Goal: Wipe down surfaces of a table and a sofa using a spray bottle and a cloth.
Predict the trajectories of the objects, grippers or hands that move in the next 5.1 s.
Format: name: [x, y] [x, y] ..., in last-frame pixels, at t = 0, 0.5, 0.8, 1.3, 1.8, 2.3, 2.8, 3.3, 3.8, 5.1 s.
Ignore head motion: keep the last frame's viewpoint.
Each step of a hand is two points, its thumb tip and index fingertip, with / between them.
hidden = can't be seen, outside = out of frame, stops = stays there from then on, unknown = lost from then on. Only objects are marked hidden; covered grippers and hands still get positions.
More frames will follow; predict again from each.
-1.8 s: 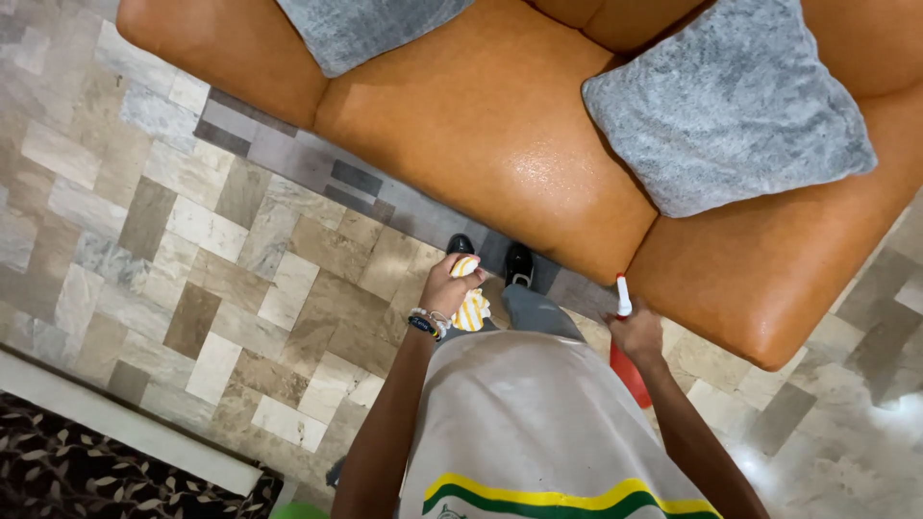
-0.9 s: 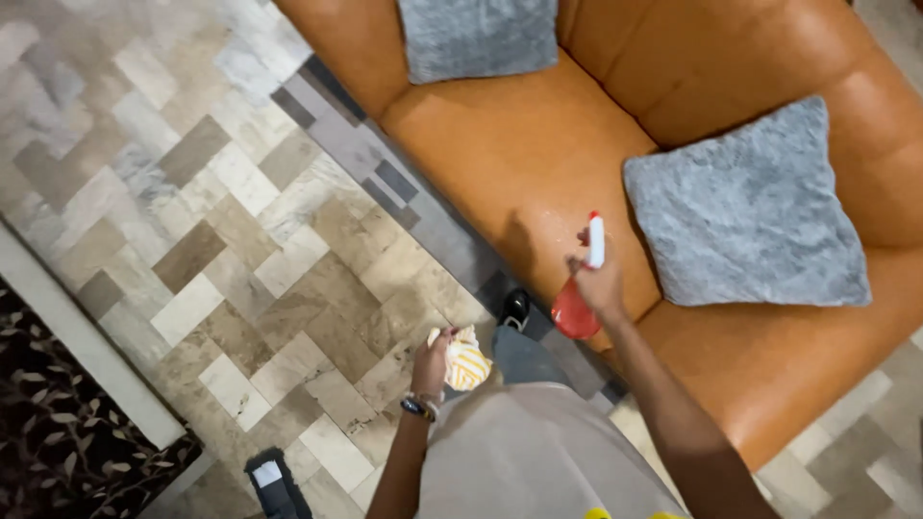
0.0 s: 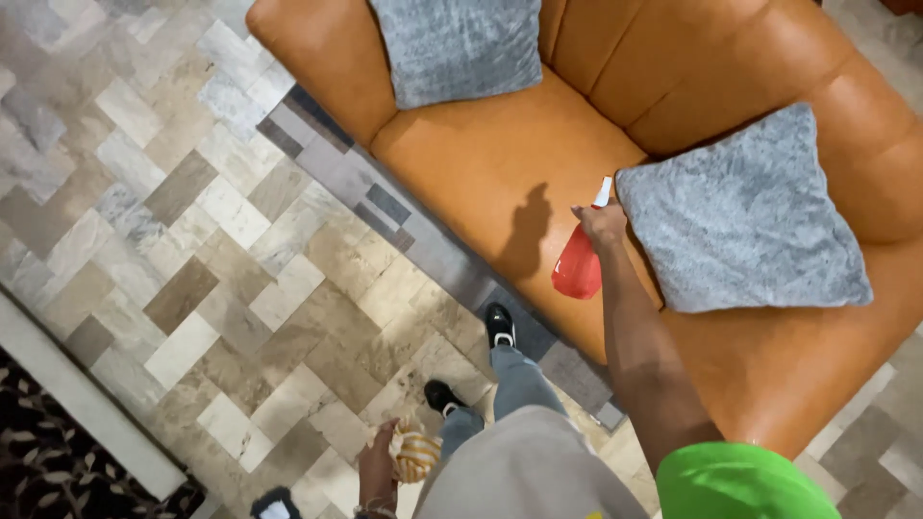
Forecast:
red spray bottle: [581, 255] [591, 246] [591, 242] [531, 256] [317, 515] outside outside outside outside hidden
yellow and white striped cloth: [412, 451] [429, 423] [437, 414] [449, 392] outside outside outside outside outside [333, 514]
left hand: [386, 428]/[400, 422] [405, 399]/[419, 392] [413, 391]/[427, 385] [433, 388]/[429, 371] outside outside outside outside outside [308, 494]/[322, 479]
right hand: [578, 208]/[599, 206] [585, 198]/[605, 196] [588, 194]/[607, 194] [503, 235]/[513, 198] outside/[238, 499] outside outside outside outside [458, 465]/[455, 466]

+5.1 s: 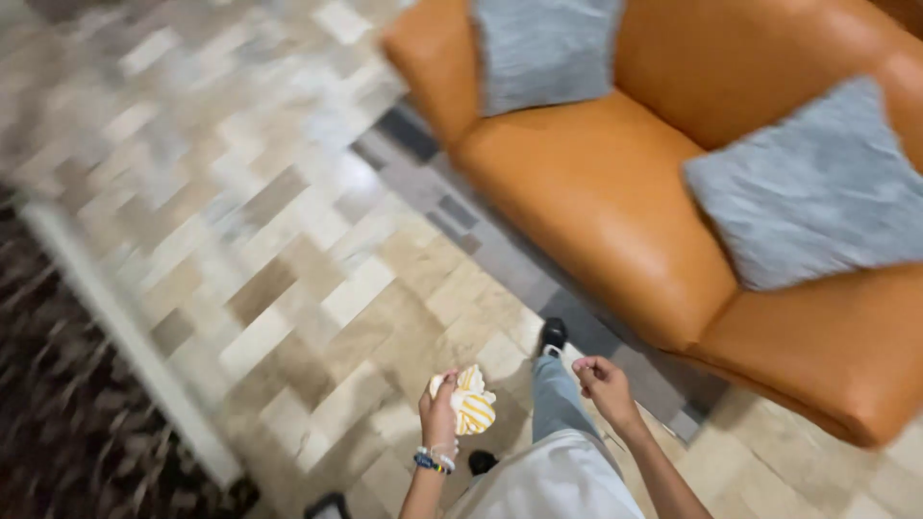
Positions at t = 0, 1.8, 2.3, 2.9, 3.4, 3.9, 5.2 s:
yellow and white striped cloth: [469, 402] [532, 34] outside [433, 33] [437, 11] [432, 16] outside
gray plush pillow: [545, 43] outside outside outside outside outside hidden
gray plush pillow: [815, 195] hidden outside outside outside outside outside
left hand: [448, 380]/[456, 373] [547, 20]/[534, 16] outside [439, 31]/[432, 35] [446, 6]/[442, 19] [441, 14]/[437, 19] outside

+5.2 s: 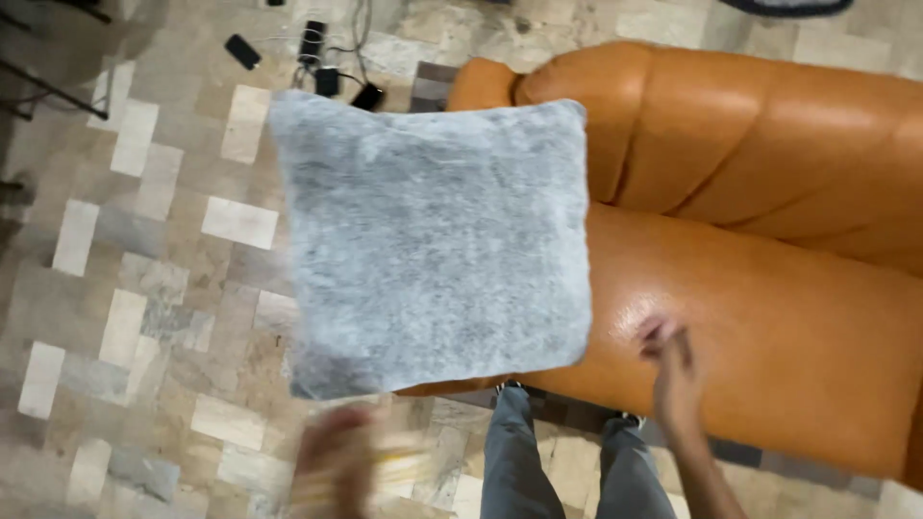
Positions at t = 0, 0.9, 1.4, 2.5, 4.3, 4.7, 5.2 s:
yellow and white striped cloth: [392, 469] [797, 482] [841, 513] [722, 310] [823, 303] [590, 289] [611, 362]
left hand: [357, 435]/[348, 434] [727, 499]/[734, 483] [748, 499]/[751, 470] [771, 332]/[779, 306] [510, 410]/[509, 378] [573, 389]/[569, 363] [595, 395]/[592, 372]
right hand: [672, 328]/[649, 331] outside/[876, 503] outside [641, 476]/[633, 468] [778, 287]/[801, 272] [579, 296]/[572, 280] [608, 373]/[602, 360]

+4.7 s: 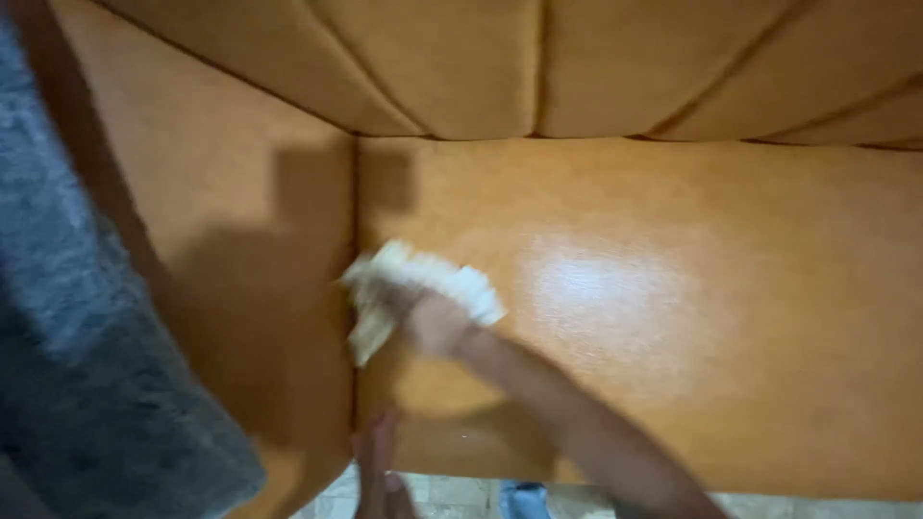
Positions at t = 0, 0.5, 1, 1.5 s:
yellow and white striped cloth: [415, 291] [450, 403] [495, 293] [666, 262]
left hand: [389, 467]/[388, 420] [420, 472]/[418, 429] [426, 478]/[428, 442] [427, 450]/[424, 429]
right hand: [400, 305]/[384, 283] [450, 422]/[432, 403] [471, 296]/[474, 273] [630, 249]/[652, 237]

